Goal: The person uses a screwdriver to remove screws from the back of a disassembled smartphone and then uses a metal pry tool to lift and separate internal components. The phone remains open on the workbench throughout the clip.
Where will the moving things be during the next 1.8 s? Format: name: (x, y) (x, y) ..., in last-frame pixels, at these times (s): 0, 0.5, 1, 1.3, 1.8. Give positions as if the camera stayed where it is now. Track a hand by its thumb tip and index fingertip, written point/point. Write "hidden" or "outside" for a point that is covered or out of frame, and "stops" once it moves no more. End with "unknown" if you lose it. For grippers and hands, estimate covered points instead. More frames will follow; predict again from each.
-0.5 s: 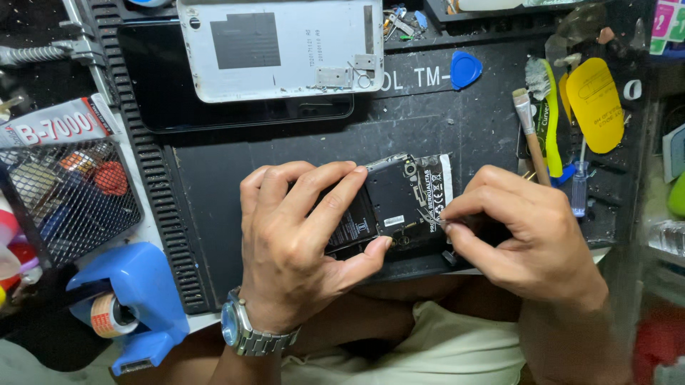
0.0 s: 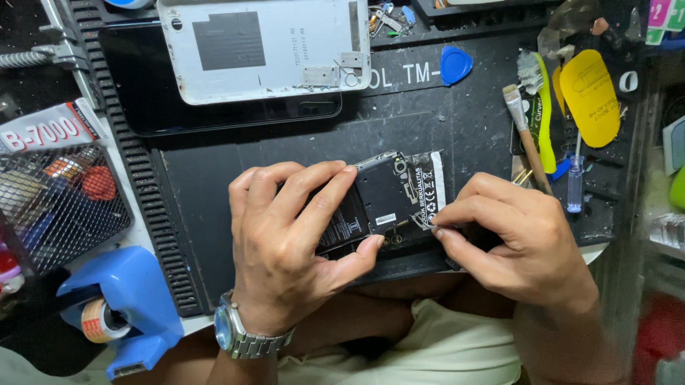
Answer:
disassembled smartphone: (351, 210) (353, 205) (365, 203) (365, 202) (360, 214)
black motherboard cover plate: (386, 194) (387, 188) (397, 183) (401, 177) (395, 190)
left hand: (381, 229)/(352, 172) (385, 223)/(350, 171) (410, 233)/(352, 164) (402, 224)/(354, 159) (390, 232)/(351, 166)
right hand: (437, 225)/(439, 223) (437, 224)/(436, 219) (437, 213)/(438, 209) (447, 202)/(449, 197) (444, 220)/(449, 213)

